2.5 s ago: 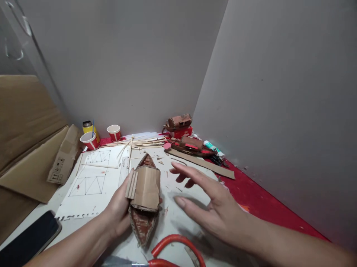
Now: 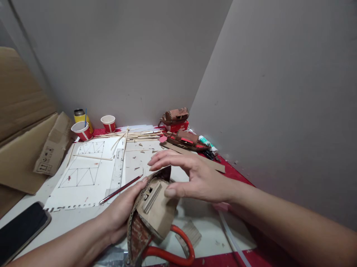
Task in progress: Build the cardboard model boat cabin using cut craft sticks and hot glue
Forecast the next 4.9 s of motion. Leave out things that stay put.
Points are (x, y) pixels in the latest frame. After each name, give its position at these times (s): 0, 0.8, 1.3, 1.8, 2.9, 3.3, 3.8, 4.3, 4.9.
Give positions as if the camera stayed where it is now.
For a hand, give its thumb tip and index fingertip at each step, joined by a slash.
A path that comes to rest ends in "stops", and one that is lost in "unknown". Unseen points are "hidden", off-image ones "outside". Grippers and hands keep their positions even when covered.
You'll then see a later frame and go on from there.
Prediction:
cardboard model boat with plain tan cabin roof: (152, 210) (143, 187) (144, 188) (148, 196) (160, 189) stops
left hand: (151, 178)/(161, 180) (141, 174)/(154, 181) (142, 170)/(155, 180) (138, 168)/(154, 187) (130, 161)/(129, 163) (137, 165)/(131, 168) (135, 168)/(130, 167) (137, 168)/(131, 165) (139, 166)/(132, 171)
right hand: (161, 195)/(151, 176) (204, 201)/(189, 190) (202, 194)/(189, 187) (174, 171)/(165, 155) (177, 174)/(177, 177) (195, 172)/(187, 169) (219, 197)/(204, 192) (213, 204)/(199, 205) (220, 203)/(205, 201)

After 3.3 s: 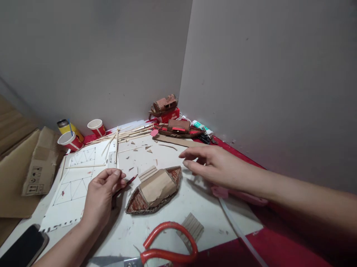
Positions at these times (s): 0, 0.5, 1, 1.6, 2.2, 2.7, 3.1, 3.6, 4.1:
left hand: (124, 170)/(120, 174) (124, 173)/(120, 172) (127, 172)/(121, 169) (128, 170)/(123, 176) (130, 174)/(125, 173) (129, 174)/(123, 171) (128, 173)/(124, 169) (119, 167)/(118, 186) (135, 177)/(128, 168)
right hand: (185, 165)/(179, 163) (211, 189)/(198, 184) (207, 197)/(195, 198) (214, 194)/(201, 193) (211, 194)/(199, 193) (212, 195)/(200, 193) (210, 196)/(201, 193) (210, 196)/(199, 194) (207, 183)/(200, 186)

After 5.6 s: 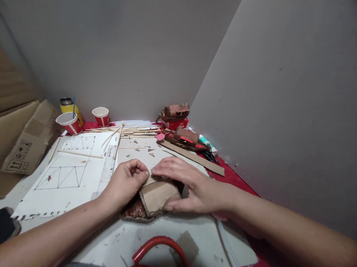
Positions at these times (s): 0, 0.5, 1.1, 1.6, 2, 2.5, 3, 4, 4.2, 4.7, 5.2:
cardboard model boat with plain tan cabin roof: (156, 197) (158, 197) (159, 197) (159, 197) (160, 198) (162, 199) (165, 199) (161, 198) (162, 198) (160, 193) (162, 192)
left hand: (152, 172)/(148, 174) (152, 209)/(151, 167) (151, 212)/(154, 170) unknown
right hand: (166, 212)/(151, 175) (167, 215)/(151, 179) (167, 215)/(151, 176) (167, 214)/(151, 176) (166, 176)/(158, 165) (157, 175)/(163, 176) (161, 175)/(165, 177) unknown

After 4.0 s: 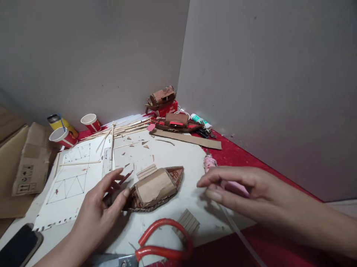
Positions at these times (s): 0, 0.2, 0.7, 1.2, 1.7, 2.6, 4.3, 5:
cardboard model boat with plain tan cabin roof: (155, 188) (155, 188) (154, 183) (155, 182) (152, 184) (146, 188) (108, 192) (116, 191)
scissors with red and green handles: (138, 259) (138, 259) (138, 259) (138, 259) (138, 259) outside outside outside
left hand: (126, 189)/(123, 171) (132, 190)/(131, 180) (135, 178)/(130, 175) (136, 178)/(132, 173) (135, 180)/(129, 174) (129, 186)/(127, 179) (103, 213)/(121, 174) (116, 224)/(121, 175)

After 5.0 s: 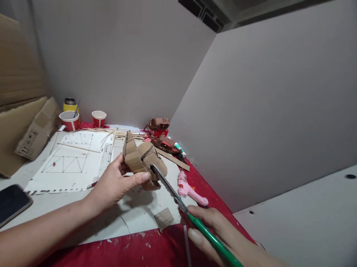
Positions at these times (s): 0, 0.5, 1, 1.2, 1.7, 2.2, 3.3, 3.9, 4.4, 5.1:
cardboard model boat with plain tan cabin roof: (143, 162) (146, 163) (146, 164) (147, 166) (148, 166) (143, 160) (149, 168) (149, 168) (148, 170) (137, 153)
scissors with red and green handles: (187, 211) (188, 211) (191, 213) (192, 214) (192, 214) (189, 214) (188, 215) (187, 217) (172, 213) (155, 209)
left hand: (151, 172)/(143, 156) (152, 172)/(146, 158) (152, 173)/(148, 158) (152, 176)/(148, 160) (152, 174)/(150, 159) (150, 167)/(142, 150) (154, 173)/(145, 159) (155, 175)/(145, 166) (152, 175)/(143, 164) (140, 157)/(131, 142)
right hand: (186, 229)/(187, 239) (187, 233)/(196, 244) (199, 241)/(186, 222) (199, 241)/(185, 223) (193, 240)/(203, 252) (196, 244)/(183, 215) (185, 232)/(186, 232) (181, 234)/(187, 237) unknown

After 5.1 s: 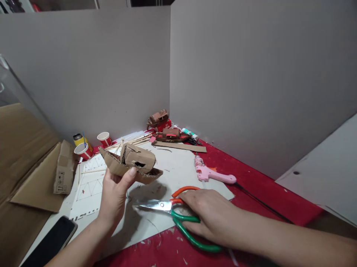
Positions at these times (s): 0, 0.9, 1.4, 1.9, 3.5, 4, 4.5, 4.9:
cardboard model boat with plain tan cabin roof: (133, 164) (133, 169) (134, 172) (162, 190) (142, 169) (126, 163) (111, 155) (106, 157)
scissors with red and green handles: (171, 207) (199, 236) (199, 236) (199, 236) (168, 210) (170, 209) (201, 186) (178, 177)
left hand: (133, 167)/(127, 156) (149, 182)/(122, 164) (153, 186)/(121, 159) (158, 188)/(155, 167) (138, 166)/(139, 158) (119, 160)/(119, 149) (107, 158)/(100, 141) (105, 161)/(86, 144)
right hand: (187, 219)/(185, 211) (156, 181)/(155, 176) (158, 190)/(150, 179) (192, 175)/(184, 167) (198, 220)/(188, 217) (193, 216)/(187, 213) (212, 203)/(195, 180) (191, 188)/(187, 184)

